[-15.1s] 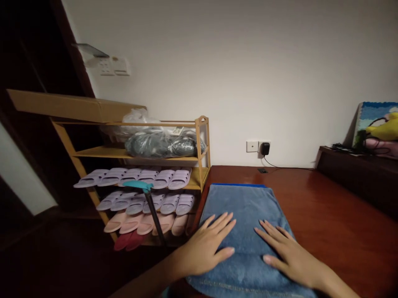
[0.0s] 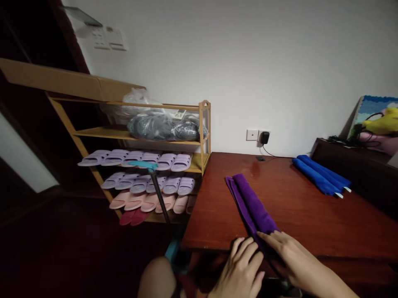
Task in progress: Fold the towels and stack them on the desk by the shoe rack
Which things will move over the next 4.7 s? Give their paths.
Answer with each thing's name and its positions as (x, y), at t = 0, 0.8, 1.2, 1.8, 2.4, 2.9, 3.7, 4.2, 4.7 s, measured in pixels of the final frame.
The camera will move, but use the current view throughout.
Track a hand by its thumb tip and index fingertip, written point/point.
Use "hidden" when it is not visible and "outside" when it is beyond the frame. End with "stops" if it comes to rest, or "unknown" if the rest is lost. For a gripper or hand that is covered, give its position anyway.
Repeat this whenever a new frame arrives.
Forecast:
purple towel: (255, 214) (254, 219) (253, 213) (254, 213) (246, 218) (255, 220) (253, 220) (248, 217) (248, 219)
left hand: (264, 273)/(268, 256) (245, 254)/(255, 255) (256, 241)/(252, 218) (238, 239)/(249, 223) (240, 240)/(242, 213) unknown
right hand: (275, 260)/(258, 233) (271, 243)/(261, 231) (269, 231)/(263, 221) (274, 242)/(265, 223) (267, 239)/(260, 220) (298, 233)/(289, 214) (297, 226)/(291, 207) (272, 228)/(265, 207) (254, 215)/(249, 206)

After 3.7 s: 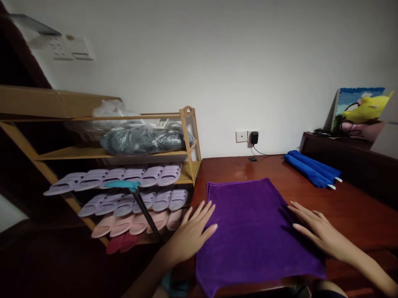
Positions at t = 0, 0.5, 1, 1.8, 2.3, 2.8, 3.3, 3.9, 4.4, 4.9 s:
purple towel: (252, 228) (246, 224) (247, 227) (257, 229) (271, 224) (279, 223) (275, 223) (277, 220) (281, 222) (280, 227)
left hand: (215, 226)/(216, 206) (212, 195)/(208, 198) (212, 195)/(210, 198) (224, 207)/(220, 195) (220, 209)/(214, 195) (216, 206)/(211, 193) stops
right hand: (296, 228)/(288, 208) (271, 236)/(262, 213) (251, 226)/(245, 215) (263, 190)/(265, 194) (316, 199)/(317, 203) (324, 194)/(329, 191) (314, 185)/(319, 186) (309, 182)/(312, 182) (322, 210)/(320, 199) (341, 219)/(335, 206)

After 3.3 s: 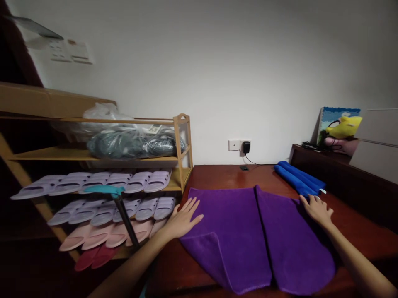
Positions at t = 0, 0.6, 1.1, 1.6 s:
purple towel: (262, 235) (265, 231) (270, 234) (267, 238)
right hand: (302, 196)/(306, 197) (297, 192)/(300, 192) (309, 222)/(307, 210) (326, 231)/(321, 217)

